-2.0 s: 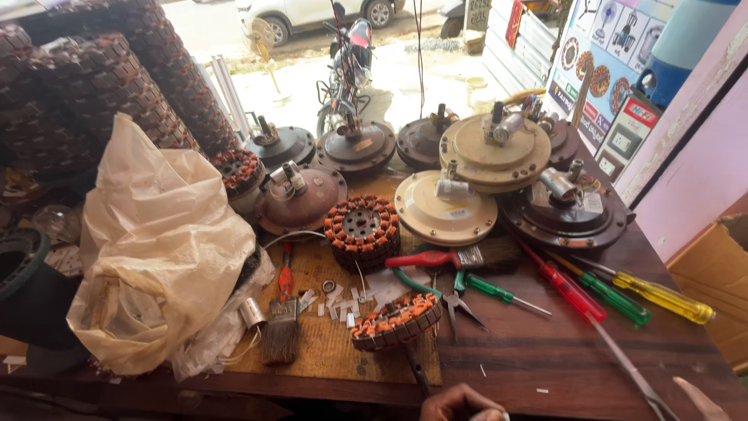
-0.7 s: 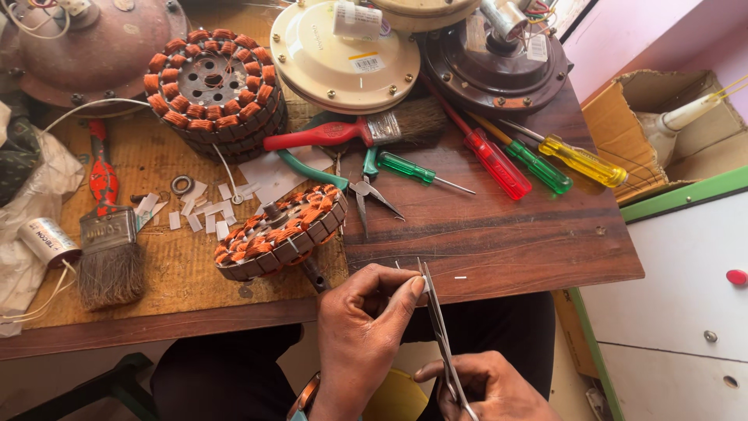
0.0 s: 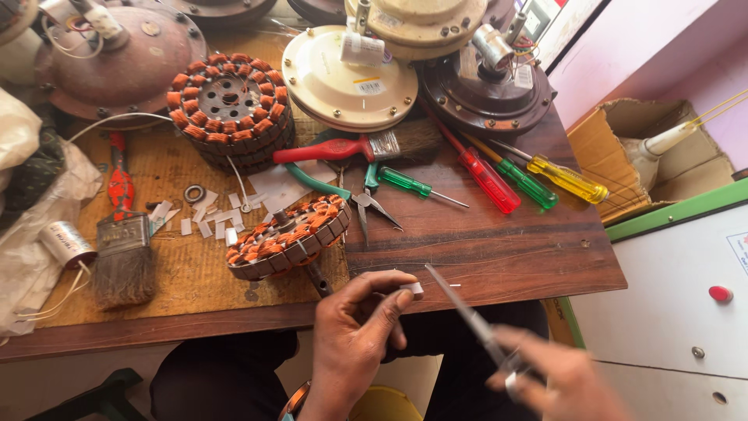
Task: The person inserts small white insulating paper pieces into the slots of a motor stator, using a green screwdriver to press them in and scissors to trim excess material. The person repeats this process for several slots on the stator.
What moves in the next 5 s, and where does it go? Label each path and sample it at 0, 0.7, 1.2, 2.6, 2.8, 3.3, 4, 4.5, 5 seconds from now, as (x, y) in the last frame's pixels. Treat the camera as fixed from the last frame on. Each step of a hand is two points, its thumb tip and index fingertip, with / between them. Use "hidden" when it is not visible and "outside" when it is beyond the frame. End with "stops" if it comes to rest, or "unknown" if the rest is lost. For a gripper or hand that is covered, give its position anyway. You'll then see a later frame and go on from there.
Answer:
copper-wound stator with shaft: (289, 237) (289, 237) (289, 237) (304, 233) (311, 226) (305, 231) (304, 230) (306, 226) (312, 227)
steel scissors: (484, 332) (517, 246) stops
small white paper piece: (415, 289) (423, 316) (416, 339) (334, 268) (324, 252) (323, 254) (319, 261) stops
left hand: (410, 295)/(414, 283) (412, 330)/(410, 308) (410, 355)/(408, 333) (283, 273)/(281, 225) (269, 261)/(287, 215) (295, 263)/(303, 219) (308, 275)/(299, 210) (304, 270)/(301, 208) (289, 281)/(301, 219)
right hand: (507, 383)/(494, 333) (444, 324)/(439, 300) (439, 327)/(452, 306) (339, 266)/(345, 260) (333, 246)/(332, 244) (331, 247)/(332, 246) (327, 262)/(328, 253) (327, 261)/(322, 252) (339, 271)/(324, 265)

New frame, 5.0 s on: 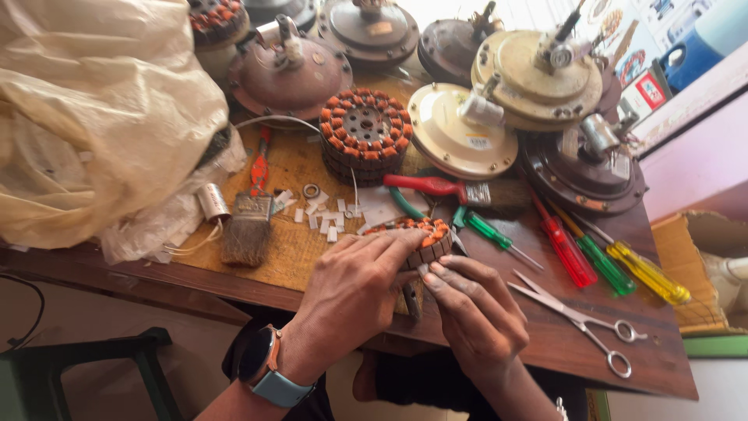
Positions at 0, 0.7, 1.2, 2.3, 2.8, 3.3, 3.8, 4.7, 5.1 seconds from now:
copper-wound stator with shaft: (406, 244) (412, 267) (413, 269) (411, 260) (414, 266) (413, 251) (405, 250) stops
small white paper piece: (423, 269) (419, 292) hidden hidden hidden (420, 276) stops
left hand: (388, 282)/(416, 233) (399, 297)/(421, 254) (400, 298)/(423, 255) (391, 289)/(421, 242) (402, 299)/(425, 254) (413, 288)/(409, 236) (417, 270)/(405, 232) stops
right hand: (435, 284)/(430, 274) (437, 300)/(424, 295) (433, 305)/(429, 299) (430, 307)/(422, 289) (420, 298)/(425, 275) (426, 285)/(425, 240) (422, 282)/(419, 234) stops

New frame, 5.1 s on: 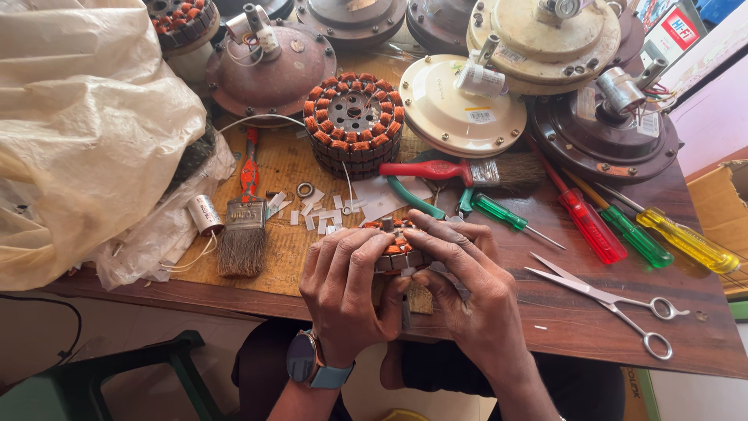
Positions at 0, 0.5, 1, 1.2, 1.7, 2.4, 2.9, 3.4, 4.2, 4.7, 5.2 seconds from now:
copper-wound stator with shaft: (396, 247) (391, 240) (383, 238) (389, 237) (393, 241) (403, 242) (394, 239) stops
small green screwdriver: (515, 220) (515, 220) (515, 220) (515, 220) (515, 220) (558, 210) (534, 303) (507, 293) (529, 296) (538, 255) (538, 253)
left hand: (405, 267)/(386, 231) (399, 262)/(380, 231) (397, 260)/(378, 230) (400, 256)/(381, 226) (411, 273)/(385, 232) (411, 287)/(409, 232) (415, 274)/(404, 232) (420, 278)/(405, 233) (424, 263)/(409, 227) (427, 267)/(398, 235) (427, 266)/(406, 232)
right hand: (411, 278)/(409, 231) (409, 273)/(407, 230) (406, 274)/(402, 229) (413, 270)/(408, 228) (455, 270)/(472, 209) (540, 229)/(535, 190) (489, 304)/(506, 286) (442, 295)/(448, 271) (458, 285)/(462, 263) (482, 256)/(478, 231) (472, 252)/(472, 226)

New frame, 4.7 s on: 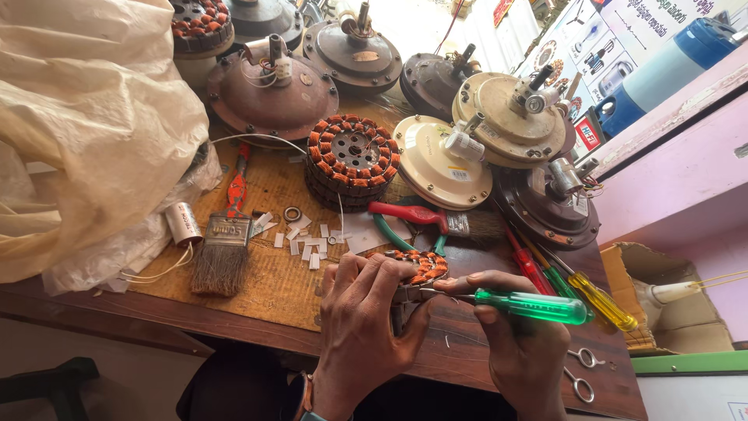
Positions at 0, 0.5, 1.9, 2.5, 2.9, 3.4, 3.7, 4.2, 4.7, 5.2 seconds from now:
small green screwdriver: (505, 303) (502, 299) (452, 288) (527, 317) (492, 333) (471, 342) (476, 353) (480, 351) (480, 363) (491, 278)
left hand: (430, 305)/(412, 272) (431, 304)/(419, 270) (422, 309)/(410, 277) (415, 300)/(411, 263) (405, 306)/(406, 268) (419, 312)/(415, 266) (410, 306)/(413, 265) (406, 308)/(407, 268) (403, 308)/(402, 272) (400, 299)/(411, 264)
right hand: (483, 298)/(478, 276) (476, 295)/(474, 271) (435, 298)/(436, 273) (506, 318)/(504, 296) (465, 332)/(469, 311) (436, 334)/(436, 310) (439, 338)/(440, 319) (441, 340)/(441, 318) (457, 351)/(458, 329) (495, 296)/(501, 268)

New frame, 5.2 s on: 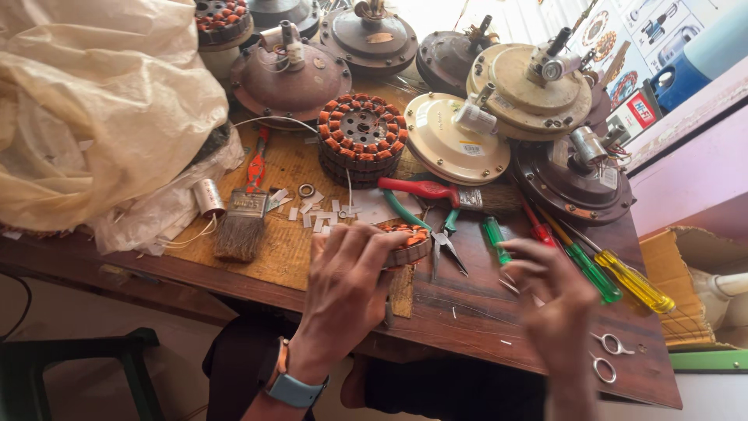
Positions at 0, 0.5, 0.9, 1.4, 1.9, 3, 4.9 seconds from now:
steel scissors: (579, 338) (579, 338) (579, 338) (579, 338) (579, 338) (579, 338) (624, 403)
left hand: (396, 269)/(401, 233) (380, 274)/(389, 239) (386, 274)/(406, 232) (381, 267)/(404, 233) (382, 279)/(386, 227) (323, 319)/(311, 290) (476, 380)/(475, 377)
right hand: (497, 268)/(503, 240) (414, 298)/(404, 271) (432, 278)/(413, 266) (421, 270)/(413, 272) (415, 302)/(411, 275) (419, 288)/(423, 262) (529, 393)/(534, 373)

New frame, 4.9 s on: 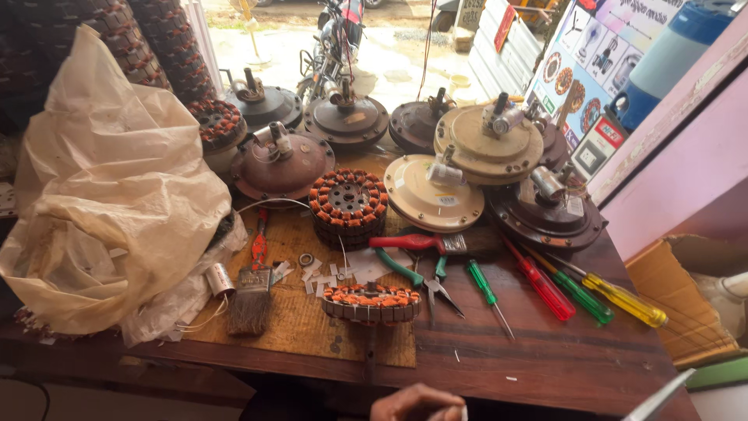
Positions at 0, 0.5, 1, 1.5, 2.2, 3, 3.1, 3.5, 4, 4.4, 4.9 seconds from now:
copper-wound stator with shaft: (372, 304) (372, 304) (372, 304) (372, 304) (372, 304) (372, 304) (372, 304) (372, 304) (377, 286) stops
steel scissors: (645, 408) outside outside outside (535, 315) stops
small white paper piece: (464, 413) (481, 353) (481, 346) (475, 340) (470, 345) (489, 383) (504, 381) (458, 358) (405, 298) (400, 297) (396, 300)
left hand: (472, 398)/(472, 395) (474, 349)/(476, 350) (477, 346)/(479, 342) (469, 335)/(473, 337) (470, 356)/(472, 341) (488, 384)/(492, 370) (484, 392)/(487, 380) (375, 333)/(384, 292) (378, 307)/(383, 271) (377, 308)/(370, 251) (368, 311)/(377, 267)
right hand: (548, 412)/(551, 391) outside outside outside (548, 309)/(543, 290) (499, 383)/(501, 366) (506, 374)/(509, 362) (466, 358)/(466, 347) (409, 296)/(413, 291) (406, 297)/(411, 296) (401, 299)/(405, 298)

